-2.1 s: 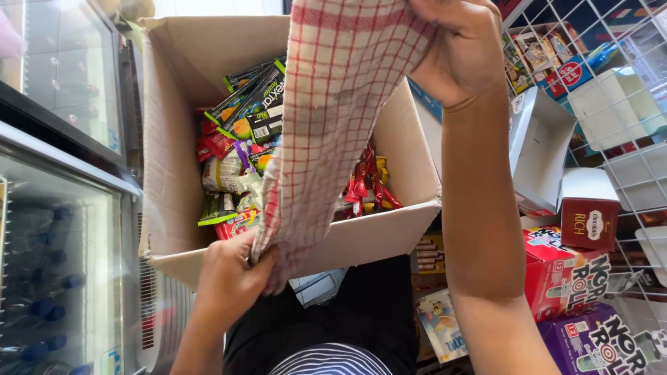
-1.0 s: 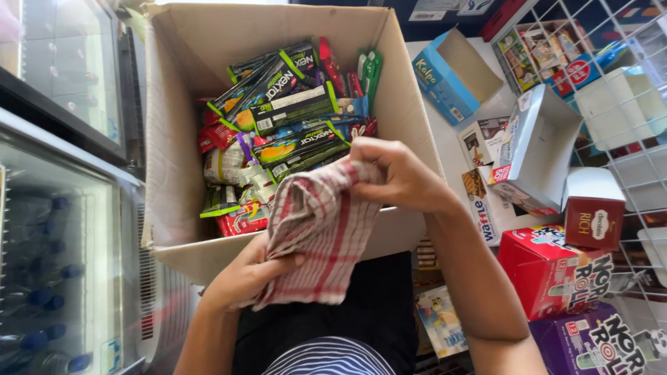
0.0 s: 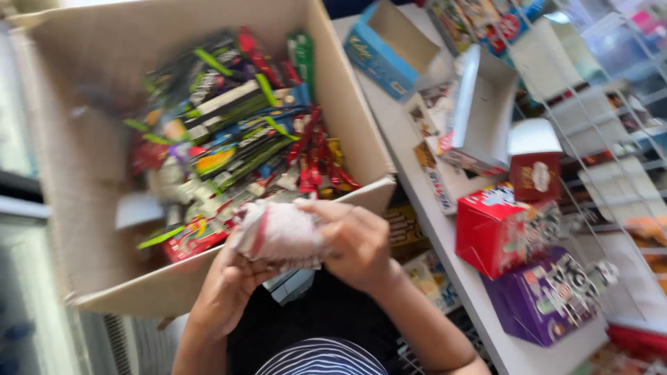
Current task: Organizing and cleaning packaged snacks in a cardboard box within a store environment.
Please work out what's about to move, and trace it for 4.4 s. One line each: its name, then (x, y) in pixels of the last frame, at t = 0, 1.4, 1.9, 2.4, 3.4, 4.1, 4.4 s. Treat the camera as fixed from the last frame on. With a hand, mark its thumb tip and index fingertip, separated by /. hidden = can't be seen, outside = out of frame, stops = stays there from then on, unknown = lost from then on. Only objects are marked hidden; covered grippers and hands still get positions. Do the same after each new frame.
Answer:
red and white checkered cloth: (279, 233) (424, 220) (405, 208) (413, 232) (352, 286) (384, 273) (391, 272)
maroon Chocolatos display box with cream interior: (535, 162) (429, 124) (412, 144) (416, 152) stops
left hand: (231, 271)/(256, 219) (259, 250)/(252, 227) (271, 247)/(267, 224) (291, 252)/(290, 230) (343, 313)/(323, 283) (304, 132)/(298, 125) (310, 137)/(308, 131)
right hand: (314, 234)/(327, 237) (460, 222)/(448, 199) (431, 218)/(426, 198) (450, 248)/(443, 224) (365, 306)/(386, 250) (387, 259)/(380, 236) (413, 270)/(384, 240)

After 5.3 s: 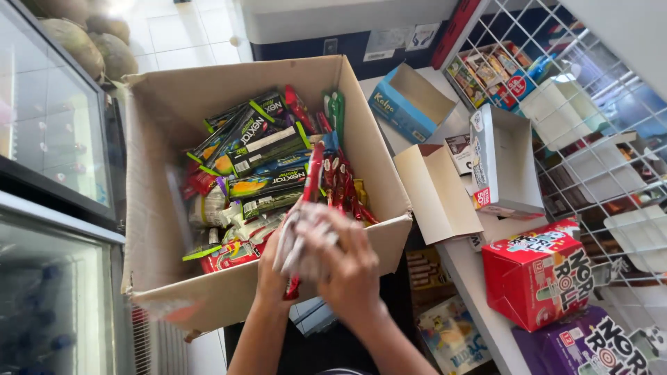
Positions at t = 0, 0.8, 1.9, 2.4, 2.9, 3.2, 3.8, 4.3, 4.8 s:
red and white checkered cloth: (307, 242) (325, 310) (327, 243) (340, 226) (331, 301) (364, 223) (342, 329) (356, 234) (347, 234)
red Chocolatos wafer stick: (305, 208) (302, 218) (311, 223) (323, 254) (313, 235) (327, 270) (326, 254) (325, 269) (318, 267)
left hand: (292, 229)/(306, 204) (290, 225)/(288, 194) (302, 232)/(306, 203) (312, 240)/(318, 216) (297, 228)/(302, 198) (326, 248)/(333, 220) (317, 232)/(326, 210) (324, 240)/(332, 218) (317, 244)/(316, 211)
right hand: (319, 252)/(302, 225) (331, 320)/(312, 301) (310, 277)/(321, 231) (340, 240)/(329, 224) (334, 320)/(317, 297) (353, 242)/(346, 214) (352, 352)/(329, 338) (356, 251)/(351, 220) (337, 262)/(327, 233)

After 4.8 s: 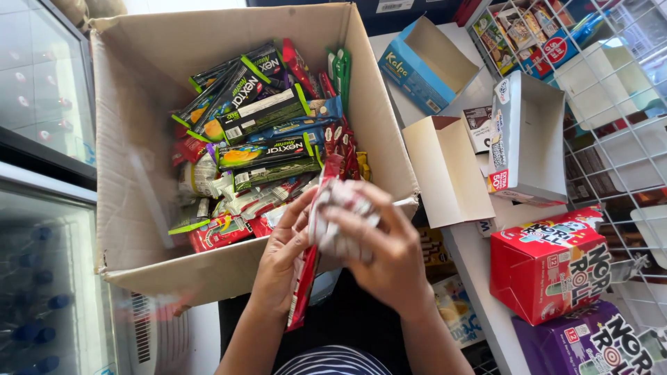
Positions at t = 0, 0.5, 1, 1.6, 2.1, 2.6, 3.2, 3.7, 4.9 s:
red and white checkered cloth: (344, 219) (308, 313) (332, 260) (481, 286) (494, 307) (492, 306) (461, 293) (440, 300) (339, 241)
red Chocolatos wafer stick: (312, 248) (284, 219) (286, 214) (486, 166) (444, 167) (437, 175) (457, 177) stops
left hand: (311, 226)/(312, 188) (273, 209)/(277, 174) (276, 196)/(290, 168) (486, 139)/(462, 93) (446, 144)/(442, 114) (451, 152)/(442, 144) (450, 85)/(456, 70) (355, 154)/(341, 148) (324, 208)/(336, 170)
right hand: (331, 249)/(320, 219) (313, 334)/(288, 318) (337, 279)/(327, 245) (487, 276)/(496, 244) (504, 294)/(517, 269) (499, 296)/(512, 271) (479, 292)/(485, 275) (472, 295)/(467, 269) (327, 269)/(317, 250)

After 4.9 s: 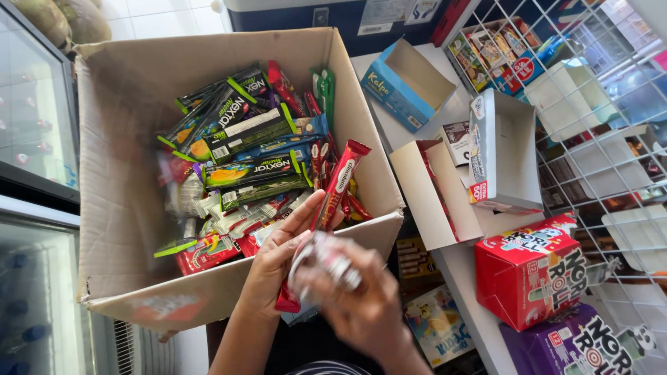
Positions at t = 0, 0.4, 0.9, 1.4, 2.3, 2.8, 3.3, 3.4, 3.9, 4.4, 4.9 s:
red and white checkered cloth: (325, 266) (329, 251) (347, 238) (375, 241) (361, 196) (335, 290) (320, 300) (318, 321) (336, 241) (364, 238) (323, 319)
red Chocolatos wafer stick: (324, 221) (309, 233) (314, 244) (324, 270) (317, 274) (321, 252) (299, 253) (304, 255) (309, 268) (317, 271) (281, 246)
left hand: (310, 233)/(321, 194) (296, 241)/(314, 206) (304, 247)/(314, 213) (314, 267)/(325, 228) (317, 266)/(324, 227) (307, 253)/(313, 214) (293, 255)/(290, 212) (298, 254)/(296, 214) (306, 254)/(310, 218) (315, 272)/(319, 235) (263, 241)/(268, 212)
right hand: (315, 294)/(304, 276) (318, 277)/(311, 252) (334, 264)/(329, 238) (362, 261)/(361, 240) (348, 213)/(346, 186) (324, 312)/(311, 301) (309, 324)/(302, 311) (307, 343)/(297, 333) (318, 267)/(317, 246) (348, 254)/(342, 235) (297, 344)/(290, 342)

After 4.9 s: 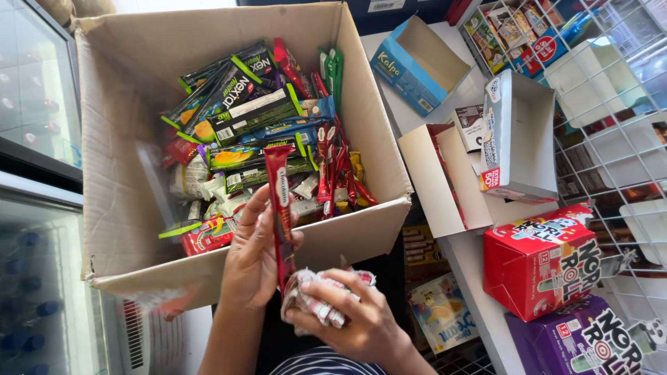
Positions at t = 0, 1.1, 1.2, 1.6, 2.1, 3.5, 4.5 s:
red and white checkered cloth: (323, 297) (406, 248) (406, 262) (493, 285) (501, 291) (440, 256) (274, 142)
maroon Chocolatos display box with cream interior: (445, 178) (445, 178) (445, 178) (445, 178) (445, 178) (446, 151) (197, 111)
red Chocolatos wafer stick: (282, 224) (349, 235) (367, 197) (447, 149) (426, 175) (212, 116) (212, 116)
left hand: (263, 217)/(268, 188) (375, 216)/(380, 185) (396, 174)/(400, 149) (459, 120)/(443, 88) (435, 150)/(433, 143) (222, 246)/(214, 218) (188, 259)/(179, 229)
right hand: (297, 320)/(289, 318) (386, 265)/(390, 244) (389, 284)/(393, 259) (474, 288)/(493, 270) (485, 289)/(504, 274) (452, 231)/(471, 221) (247, 121)/(264, 113)

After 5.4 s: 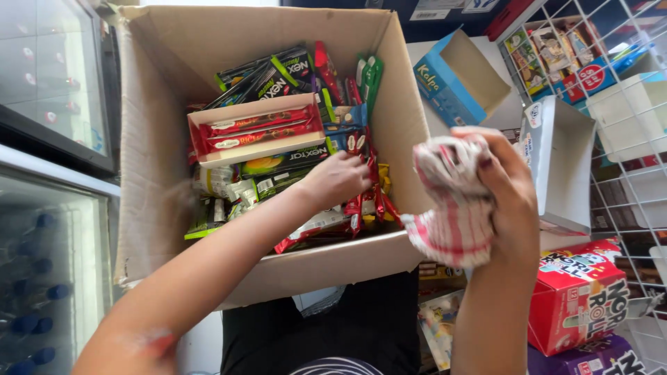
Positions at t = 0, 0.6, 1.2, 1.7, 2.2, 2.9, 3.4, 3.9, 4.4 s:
red and white checkered cloth: (450, 200) (467, 243) (321, 322) (311, 303) (304, 330) (314, 338) (303, 331) (336, 239) (337, 282)
red Chocolatos wafer stick: hidden (367, 193) (266, 239) (269, 239) (276, 264) (274, 262) (292, 260) (314, 284) (305, 281)
left hand: (354, 186)/(355, 186) (356, 200)/(361, 159) (233, 229)/(231, 189) (253, 241)/(251, 204) (235, 246)/(258, 200) (243, 237)/(251, 205) (279, 229)/(293, 210) (298, 232)/(324, 216) (292, 234)/(314, 209)
right hand: (485, 158)/(464, 136) (507, 234)/(501, 200) (313, 346)/(297, 335) (308, 320)/(295, 307) (295, 360)/(284, 343) (301, 365)/(284, 361) (298, 354)/(286, 344) (325, 254)/(326, 230) (329, 302)/(321, 294)

